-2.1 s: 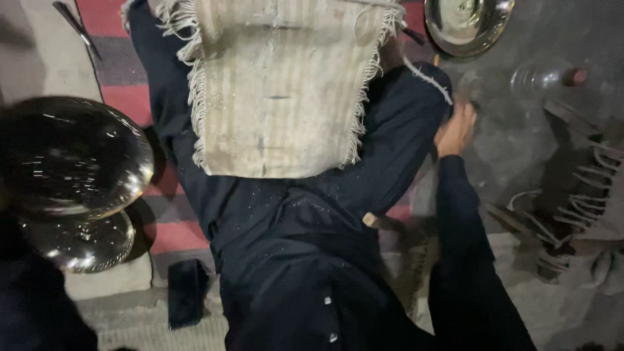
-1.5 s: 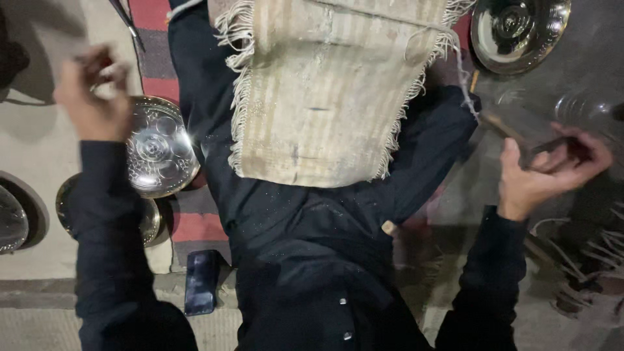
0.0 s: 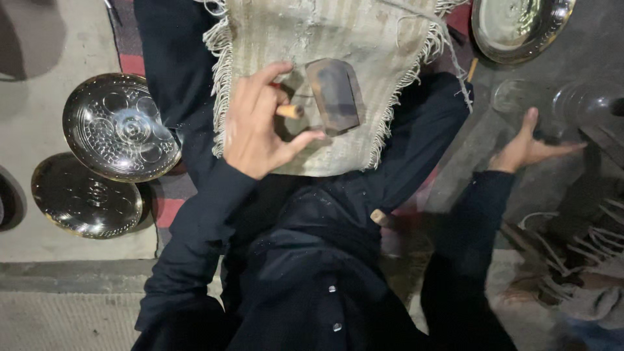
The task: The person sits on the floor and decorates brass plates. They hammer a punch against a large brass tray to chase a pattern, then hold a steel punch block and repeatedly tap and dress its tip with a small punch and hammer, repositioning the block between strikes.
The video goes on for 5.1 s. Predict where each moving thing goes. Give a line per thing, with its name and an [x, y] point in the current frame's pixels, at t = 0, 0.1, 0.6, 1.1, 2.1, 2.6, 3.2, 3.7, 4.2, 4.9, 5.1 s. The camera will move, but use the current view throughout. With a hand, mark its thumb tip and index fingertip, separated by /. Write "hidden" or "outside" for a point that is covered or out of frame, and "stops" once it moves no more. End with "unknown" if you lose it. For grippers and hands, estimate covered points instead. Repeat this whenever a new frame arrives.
rectangular sharpening stone: [333, 95] [334, 94] [334, 115] [297, 89] [309, 100] [316, 96] stops
clear plastic bottle with red cap: [558, 102] [558, 102] [566, 99] [461, 129] [443, 94] [434, 93] [438, 108] [430, 93] [504, 107] [573, 121] [573, 121]
graver with thick wooden handle: [286, 111] [297, 110] [310, 120] [296, 123] [281, 83] [274, 63] [274, 65] [277, 66] [279, 63] [264, 63] [263, 63]
left hand: [320, 135]/[279, 105] [334, 143]/[291, 101] [346, 145]/[299, 109] [325, 153]/[281, 115] [304, 140]/[246, 101] [327, 148]/[288, 75] [326, 136]/[282, 73] [329, 135]/[281, 75] [333, 136]/[283, 68] [312, 140]/[280, 72] [318, 137]/[285, 70]
right hand: [552, 87]/outside [552, 70]/outside [547, 79]/outside [436, 159]/[506, 110] [440, 128]/[431, 92] [440, 104]/[416, 98] [434, 116]/[404, 114] [447, 130]/[479, 78] unknown

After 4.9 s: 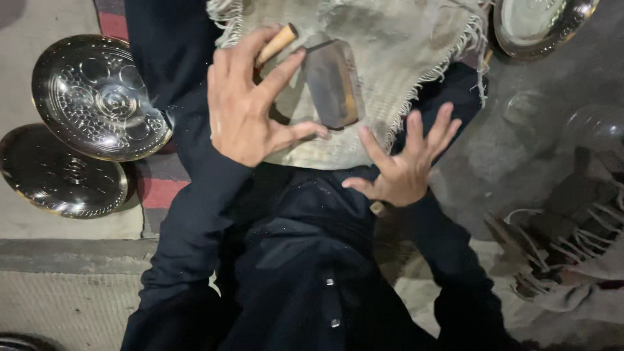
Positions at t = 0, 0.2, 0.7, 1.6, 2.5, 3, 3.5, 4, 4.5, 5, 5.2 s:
graver with thick wooden handle: [276, 45] [275, 43] [273, 41] [274, 36] outside outside outside hidden hidden hidden hidden
small red and metal tool: hidden hidden hidden hidden hidden hidden hidden [376, 139] [343, 150] stops
right hand: [344, 181]/[360, 125] [332, 164]/[345, 99] [336, 155]/[344, 78] [325, 156]/[337, 84] [418, 67]/outside unknown

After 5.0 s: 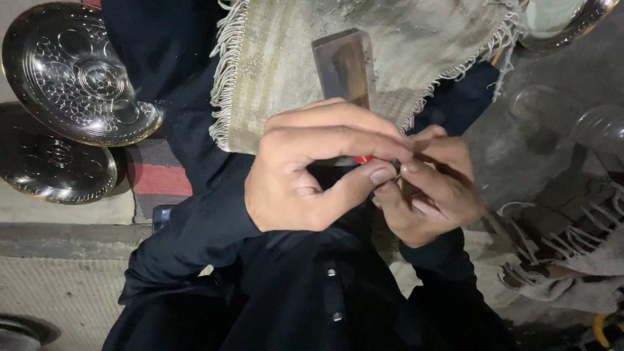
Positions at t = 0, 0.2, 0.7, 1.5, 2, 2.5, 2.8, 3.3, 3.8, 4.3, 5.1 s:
slim graver with orange handle: [497, 57] [497, 57] [521, 69] [569, 95] [362, 165] [366, 188] [372, 176] [383, 170] [374, 178] [384, 133] [383, 97]
small red and metal tool: [362, 159] [364, 158] [265, 142] [266, 150] [318, 142] [329, 158] [324, 157] [336, 162] [324, 148] hidden hidden
left hand: [383, 169]/[400, 153] [384, 168]/[401, 153] [270, 146]/[278, 137] [294, 149]/[292, 133] [355, 152]/[349, 128] [358, 174]/[365, 150] [357, 172]/[366, 150] [361, 174]/[373, 153] [360, 156]/[360, 149] [313, 68]/[309, 41] [324, 68]/[312, 51]
right hand: [381, 179]/[405, 163] [379, 173]/[407, 161] [561, 50]/[565, 41] [563, 107]/[602, 95] [361, 185]/[374, 163] [358, 195]/[362, 168] [360, 196]/[368, 161] [364, 174]/[383, 174] [381, 193]/[374, 162] [396, 153]/[387, 134] [403, 131]/[385, 111]

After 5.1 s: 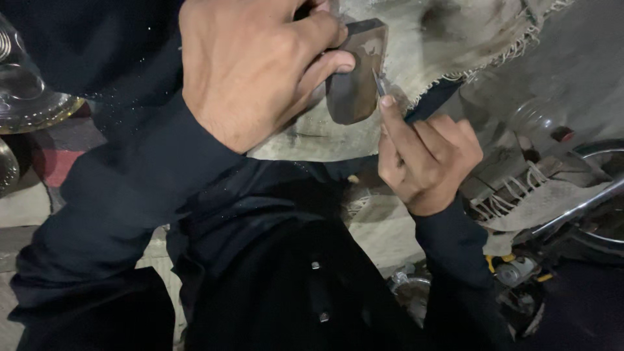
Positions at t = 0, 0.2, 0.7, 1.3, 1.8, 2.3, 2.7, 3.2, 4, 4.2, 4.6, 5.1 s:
slim graver with orange handle: [383, 93] [378, 127] [380, 124] [387, 89] [387, 103] [384, 117] [385, 106] [375, 120] [382, 101] [381, 120] stops
right hand: [397, 129]/[384, 109] [397, 146]/[376, 126] [393, 141]/[378, 120] [396, 129]/[386, 107] [395, 135]/[385, 112] [395, 140]/[384, 117] [395, 137]/[385, 115] [387, 140]/[375, 122] [391, 132]/[383, 111] [390, 140]/[379, 121] [390, 141]/[380, 126] [392, 140]/[380, 120]

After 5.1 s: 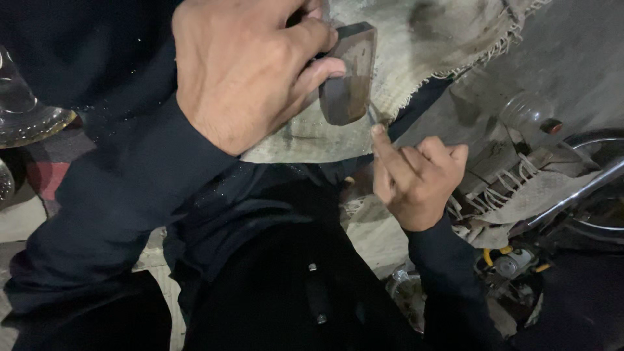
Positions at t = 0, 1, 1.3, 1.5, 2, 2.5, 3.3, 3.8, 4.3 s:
slim graver with orange handle: [373, 119] [377, 105] [375, 113] [379, 89] [381, 79] [377, 79] [373, 112] [370, 95] [373, 83]
right hand: [386, 138]/[373, 120] [387, 133]/[377, 110] [383, 135]/[374, 116] [385, 125]/[378, 104] [388, 120]/[381, 96] [384, 122]/[378, 100] [377, 138]/[369, 117] [379, 131]/[370, 108] [380, 122]/[374, 102]

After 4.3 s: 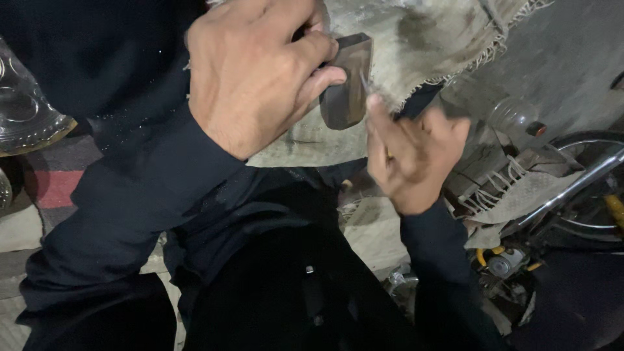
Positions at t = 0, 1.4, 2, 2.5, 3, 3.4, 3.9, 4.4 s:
slim graver with orange handle: [369, 90] [373, 94] [373, 95] [373, 104] [372, 110] [371, 93] [370, 89] [366, 129]
left hand: [335, 84]/[317, 55] [333, 79]/[315, 53] [334, 80]/[316, 52] [331, 78]/[314, 52] [335, 79]/[316, 52] [331, 80]/[316, 54] [333, 80]/[315, 53] [350, 153]/[329, 109]
right hand: [376, 127]/[370, 108] [379, 129]/[375, 108] [378, 128]/[375, 109] [377, 133]/[373, 113] [378, 140]/[371, 121] [378, 129]/[373, 109] [375, 125]/[370, 105] [372, 149]/[366, 137]

